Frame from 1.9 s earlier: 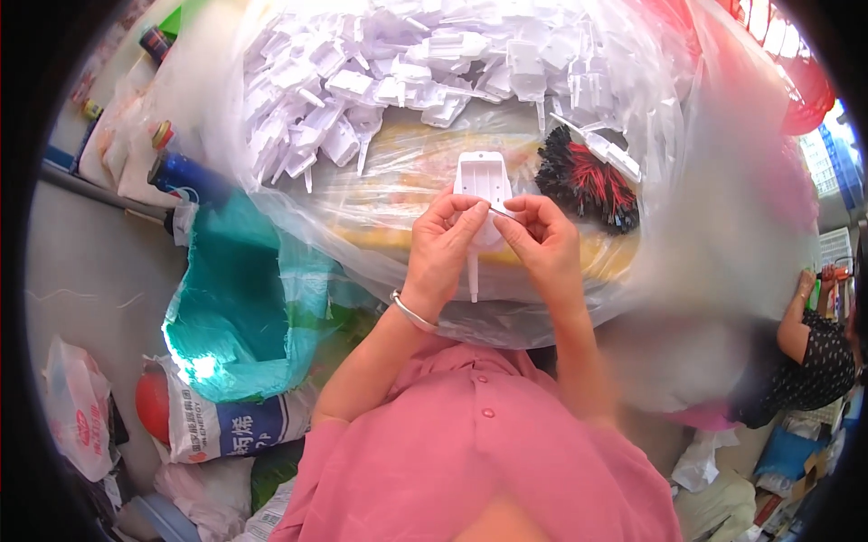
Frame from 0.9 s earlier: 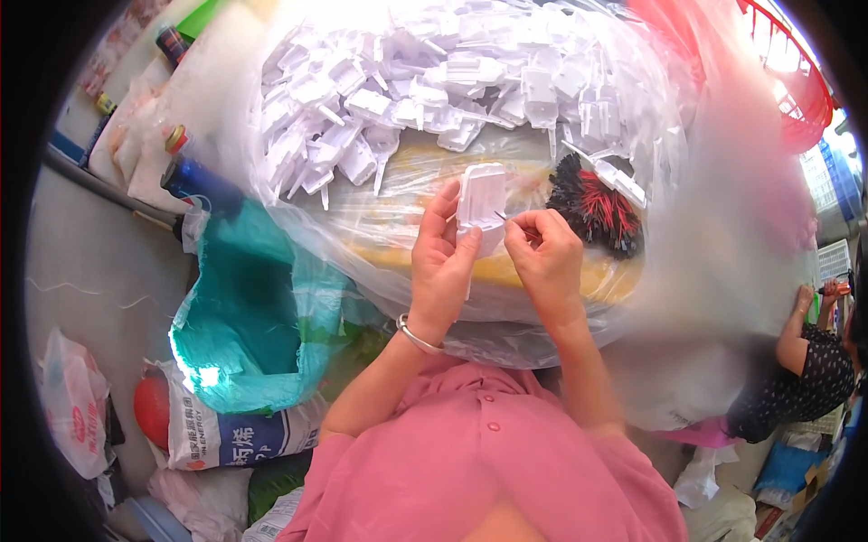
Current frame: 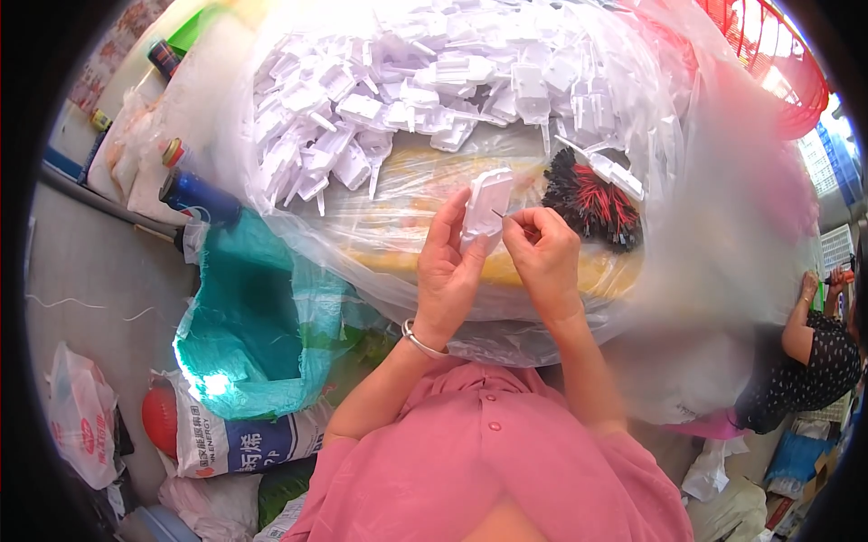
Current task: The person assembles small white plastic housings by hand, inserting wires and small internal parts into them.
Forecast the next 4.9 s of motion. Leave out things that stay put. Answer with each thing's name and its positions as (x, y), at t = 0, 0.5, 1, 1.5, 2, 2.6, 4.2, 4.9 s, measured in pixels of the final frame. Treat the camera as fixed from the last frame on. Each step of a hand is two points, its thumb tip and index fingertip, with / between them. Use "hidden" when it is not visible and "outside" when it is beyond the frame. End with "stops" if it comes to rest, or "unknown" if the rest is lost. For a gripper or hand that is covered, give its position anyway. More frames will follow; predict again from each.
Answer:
white plastic housing with stem: (484, 211) (483, 211) (486, 211) (484, 209) (486, 211) (511, 231) (490, 255) (494, 258)
left hand: (486, 241)/(462, 189) (488, 241)/(465, 189) (490, 243)/(468, 193) (489, 242)/(464, 192) (489, 246)/(465, 194) (476, 227)/(472, 201) (498, 239)/(501, 219) (482, 229)/(496, 224)
right hand: (510, 225)/(514, 227) (505, 224)/(510, 224) (504, 222)/(509, 223) (506, 223)/(512, 222) (503, 227)/(508, 226) (509, 232)/(507, 208) (505, 229)/(505, 223) (512, 228)/(508, 220)

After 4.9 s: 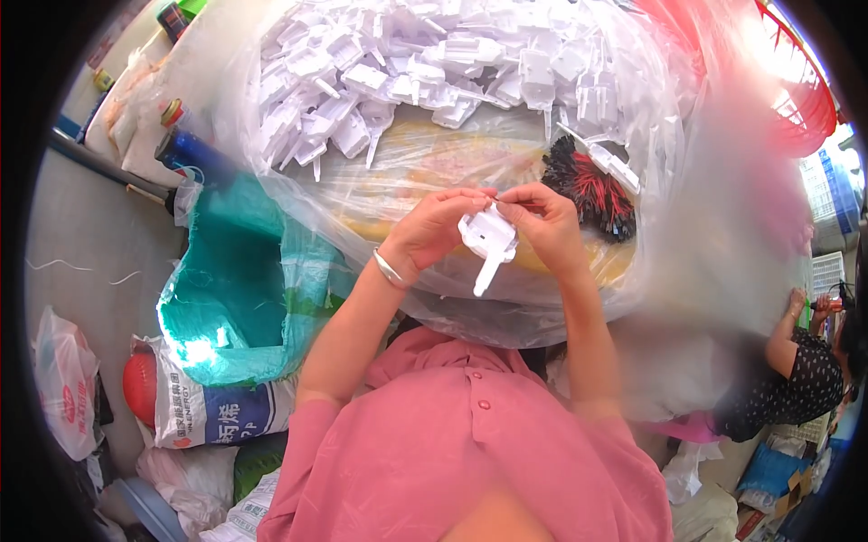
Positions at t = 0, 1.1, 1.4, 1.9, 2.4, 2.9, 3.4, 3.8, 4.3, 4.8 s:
white plastic housing with stem: (488, 234) (483, 243) (486, 241) (484, 247) (478, 240) (475, 243) (482, 244) (465, 227) (488, 247) (495, 250)
short red and black wire: (494, 198) (488, 206) (490, 208) (492, 220) (488, 209) (490, 214) (491, 205) (488, 221) (502, 205) (506, 207)
left hand: (479, 204)/(492, 201) (487, 217)/(489, 216) (486, 217)/(488, 215) (489, 225)/(491, 223) (481, 214)/(484, 207) (483, 222)/(485, 216) (483, 213)/(491, 207) (478, 221)/(489, 210) (489, 217)/(496, 212) (494, 223)/(506, 209)
right hand: (508, 206)/(506, 198) (494, 217)/(493, 191) (494, 208)/(494, 202) (502, 210)/(501, 203) (498, 220)/(497, 212) (497, 219)/(502, 215) (499, 213)/(502, 208) (498, 220)/(498, 226) (512, 214)/(510, 193) (515, 185)/(515, 185)

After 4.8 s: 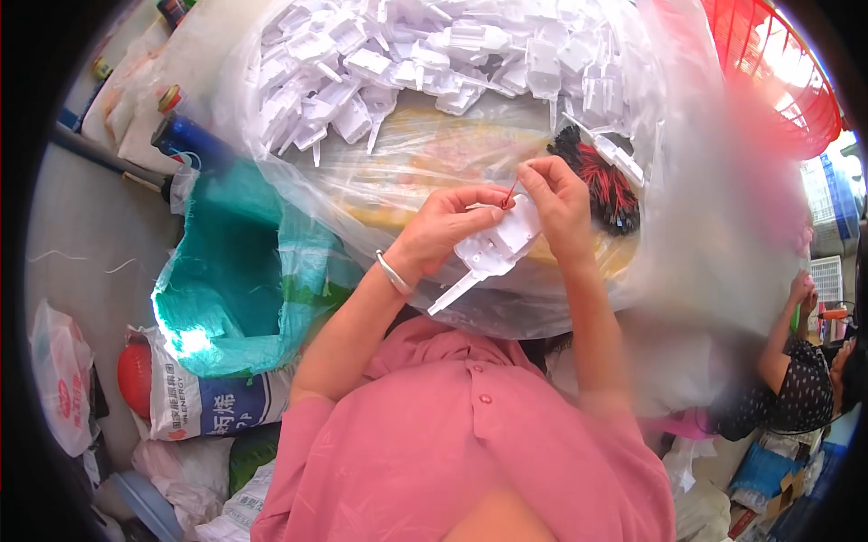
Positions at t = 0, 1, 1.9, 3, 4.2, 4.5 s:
white plastic housing with stem: (498, 238) (215, 320) hidden hidden hidden hidden
white plastic housing with stem: (439, 80) (439, 80) (462, 212) hidden hidden hidden
left hand: (497, 210)/(510, 197) (197, 281)/(187, 271) (446, 222)/(460, 204) (459, 186)/(473, 184) (498, 208)/(492, 204) (503, 211)/(496, 207)
right hand: (519, 173)/(519, 173) (426, 108)/(422, 84) (566, 198)/(571, 176) (554, 214)/(550, 200) (528, 203)/(531, 206) (534, 204)/(538, 208)

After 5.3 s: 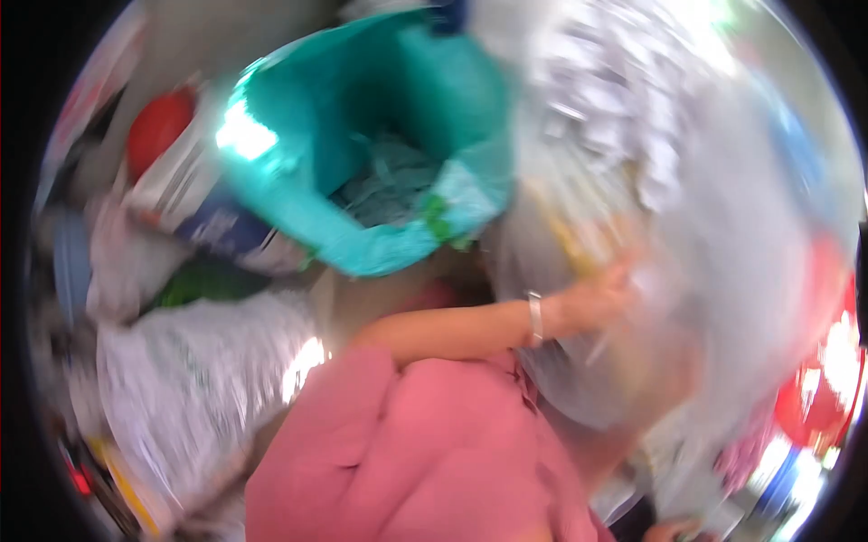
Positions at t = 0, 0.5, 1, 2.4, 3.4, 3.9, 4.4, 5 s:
white plastic housing with stem: (647, 285) (646, 287) (651, 289) (656, 294) (659, 303) (657, 309) (646, 322) (665, 313)
left hand: (640, 299)/(651, 257) (633, 310)/(642, 262) (631, 316)/(649, 269) (633, 320)/(653, 276) (635, 329)/(658, 285) (648, 319)/(658, 297) (645, 310)/(646, 306) (664, 308)/(663, 303)
right hand: (668, 332)/(666, 335) (657, 322)/(661, 324) (649, 319)/(652, 320) (653, 317)/(652, 319) (660, 322)/(660, 322) (655, 321)/(657, 318) (645, 328)/(651, 323) (637, 315)/(660, 300)

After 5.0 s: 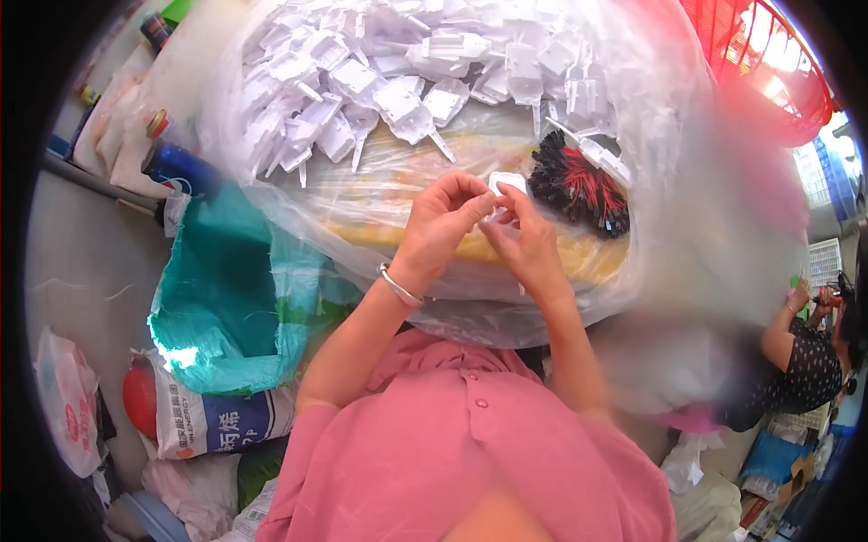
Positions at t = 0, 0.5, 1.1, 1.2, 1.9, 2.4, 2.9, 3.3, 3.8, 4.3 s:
white plastic housing with stem: (507, 196) (497, 245) (501, 251) (495, 245) (492, 244) (491, 240) (488, 241) (482, 247) (484, 237) (476, 241)
short red and black wire: (496, 207) (488, 229) (495, 228) (491, 222) (480, 224) (483, 219) (481, 216) (474, 219) (475, 222) (465, 218)
left hand: (486, 199)/(486, 194) (476, 238)/(480, 228) (488, 243)/(490, 238) (481, 235)/(484, 229) (483, 233)/(485, 226) (478, 229)/(480, 226) (474, 230)/(475, 226) (474, 235)/(477, 228) (468, 226)/(472, 221) (459, 223)/(464, 215)
right hand: (492, 223)/(500, 190) (495, 220)/(495, 214) (509, 219)/(512, 217) (503, 222)/(508, 217) (491, 217)/(489, 210) (489, 219)/(487, 205) (490, 221)/(487, 203) (485, 224)/(482, 210) (485, 230)/(484, 227) (473, 231)/(472, 229)

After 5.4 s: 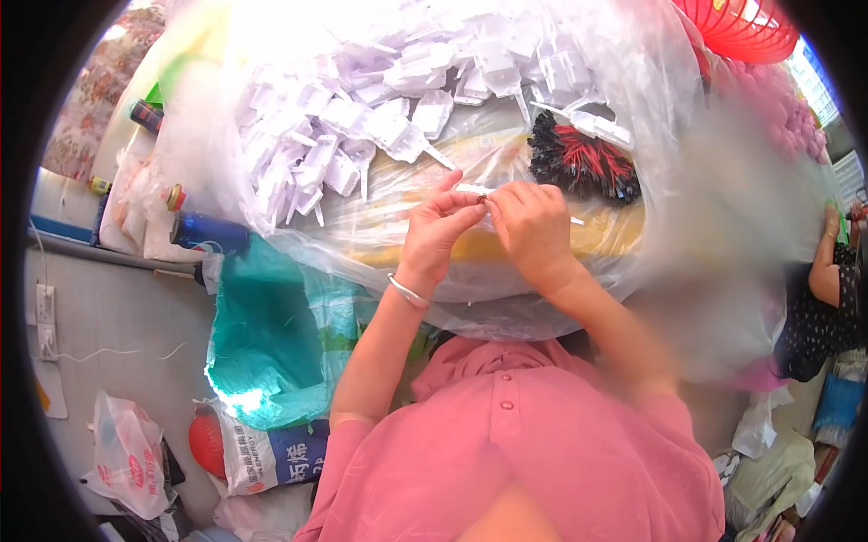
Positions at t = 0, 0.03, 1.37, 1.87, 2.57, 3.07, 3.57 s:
white plastic housing with stem: (494, 199) (492, 197) (509, 244) (498, 237) (284, 364) hidden hidden
white plastic housing with stem: (397, 134) (397, 134) (397, 134) (397, 134) (403, 140) (469, 203) (472, 224)
left hand: (480, 211)/(484, 203) (480, 210)/(483, 202) (486, 214)/(496, 218) (468, 204)/(488, 217) (261, 334)/(247, 323) (453, 219)/(432, 179) (461, 234)/(477, 224)
right hand: (495, 207)/(494, 201) (493, 206)/(495, 202) (505, 186)/(506, 182) (485, 178)/(487, 174) (443, 173)/(444, 157) (525, 226)/(527, 215) (563, 179)/(563, 163)

